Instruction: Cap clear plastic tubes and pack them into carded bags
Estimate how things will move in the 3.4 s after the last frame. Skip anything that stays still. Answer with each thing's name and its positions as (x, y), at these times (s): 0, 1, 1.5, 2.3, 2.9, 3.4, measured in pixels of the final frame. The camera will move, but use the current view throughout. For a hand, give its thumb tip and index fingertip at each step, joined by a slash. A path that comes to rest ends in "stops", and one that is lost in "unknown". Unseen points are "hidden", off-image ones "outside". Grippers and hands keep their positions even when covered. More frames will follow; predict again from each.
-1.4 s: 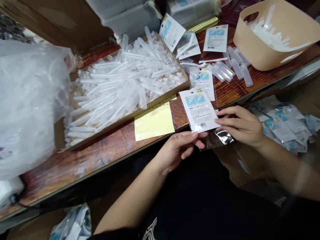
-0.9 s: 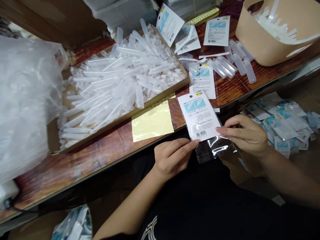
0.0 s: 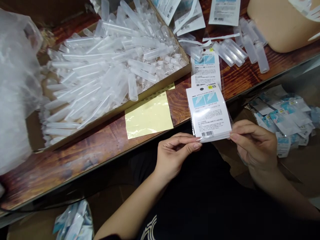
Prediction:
clear bag with printed card: (209, 113) (196, 105) (197, 107) (198, 107) (196, 106) (236, 121)
left hand: (202, 143)/(198, 141) (189, 130)/(182, 133) (192, 133)/(186, 134) (194, 133)/(187, 135) (196, 133)/(190, 134) (234, 145)/(227, 116)
right hand: (229, 135)/(233, 135) (225, 130)/(228, 122) (207, 128)/(222, 124) (207, 127)/(206, 115) (203, 124)/(197, 118) (256, 125)/(247, 121)

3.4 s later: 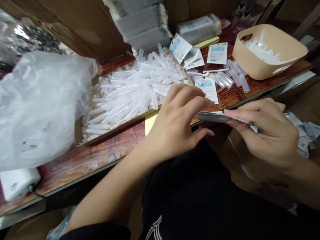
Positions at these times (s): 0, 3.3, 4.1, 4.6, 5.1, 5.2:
clear bag with printed card: (220, 117) outside hidden hidden hidden hidden
clear bag with printed card: (181, 49) (181, 49) (181, 49) (196, 41) (218, 79) (218, 88)
left hand: (218, 129)/(213, 113) (285, 123)/(296, 121) (211, 151)/(215, 148) (196, 138)/(198, 137) (199, 113)/(195, 110) (206, 111)/(201, 117)
right hand: (232, 120)/(224, 116) outside (193, 43)/(194, 38) (188, 12)/(196, 23) (246, 60)/(261, 59) (242, 80)/(257, 79)

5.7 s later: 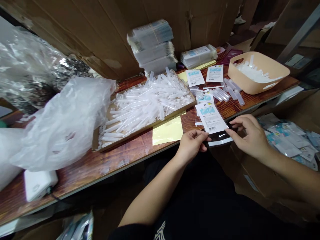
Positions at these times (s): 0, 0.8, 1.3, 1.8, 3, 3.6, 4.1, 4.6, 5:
clear bag with printed card: (212, 120) (210, 115) (210, 116) (210, 119) (211, 119) (209, 121) (208, 120) (221, 151) (227, 162)
left hand: (209, 132)/(207, 136) (209, 132)/(207, 135) (206, 132)/(205, 135) (205, 131)/(201, 135) (207, 137)/(208, 136) (211, 138)/(208, 140) (209, 140)/(206, 141) (204, 125)/(202, 128) (209, 143)/(208, 147)
right hand: (226, 128)/(230, 126) (210, 142)/(213, 141) (213, 141)/(219, 144) unknown

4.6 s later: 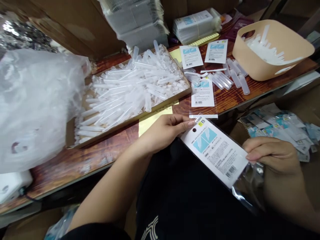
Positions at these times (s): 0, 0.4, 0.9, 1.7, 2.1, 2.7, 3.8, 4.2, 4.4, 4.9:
clear bag with printed card: (218, 152) (224, 166) (214, 160) (215, 160) (216, 161) (217, 158) (216, 153) (214, 152) (214, 149) (213, 145)
left hand: (199, 123)/(197, 125) (205, 146)/(203, 148) (194, 147)/(194, 144) (194, 153)/(194, 146) (200, 160)/(195, 149) (195, 156)/(187, 158) (204, 152)/(193, 139) (206, 153)/(199, 142) (206, 151)/(201, 140) (224, 153)/(220, 151)
right hand: (247, 156)/(245, 156) (261, 170)/(255, 171) (242, 174)/(234, 161) (240, 170)/(241, 166) (238, 172)/(241, 169) (241, 163)/(244, 160) (238, 171)/(240, 170) (236, 170)/(240, 170) (237, 167)/(242, 168) (244, 168)/(237, 165)

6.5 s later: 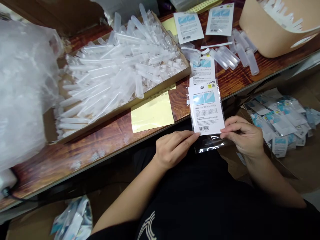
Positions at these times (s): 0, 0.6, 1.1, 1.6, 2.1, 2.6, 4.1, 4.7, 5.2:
clear bag with printed card: (206, 110) (206, 115) (203, 114) (199, 112) (197, 111) (193, 110) (250, 193) hidden (289, 230)
left hand: (191, 142)/(201, 136) (204, 145)/(201, 144) (197, 138)/(194, 139) (194, 136)/(189, 142) (192, 135)/(185, 142) (190, 131)/(181, 140) (233, 118)/(216, 109) unknown
right hand: (217, 134)/(221, 132) (222, 135)/(227, 133) (218, 132)/(226, 131) (214, 130)/(222, 130) (211, 127)/(219, 129) (202, 132)/(200, 124) (271, 220)/(268, 181) unknown

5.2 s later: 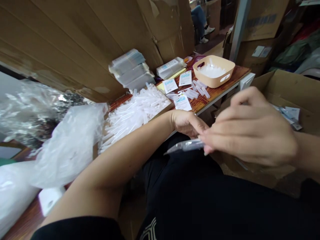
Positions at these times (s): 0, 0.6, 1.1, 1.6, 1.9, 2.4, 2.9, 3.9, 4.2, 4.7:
clear bag with printed card: (186, 146) (255, 123) hidden hidden hidden hidden hidden hidden hidden hidden
clear bag with printed card: (186, 79) (186, 79) (186, 79) (186, 79) (184, 77) (184, 73) (178, 104) (179, 165) (179, 162) (176, 135)
left hand: (206, 115)/(200, 103) (247, 125)/(246, 122) (237, 121)/(246, 99) (178, 119)/(180, 121) (179, 119)/(180, 118) (179, 119)/(179, 117) (159, 108)/(151, 99) (161, 141)/(162, 143) (160, 139)/(161, 141) (153, 120)/(154, 122)
right hand: (211, 146)/(204, 152) (250, 121)/(253, 115) (263, 121)/(272, 100) (187, 88)/(184, 85) (181, 90)/(180, 85) (180, 72)/(184, 72) (165, 101)/(171, 102) (170, 159)/(170, 160) (171, 157)/(174, 155) (169, 122)/(171, 116)

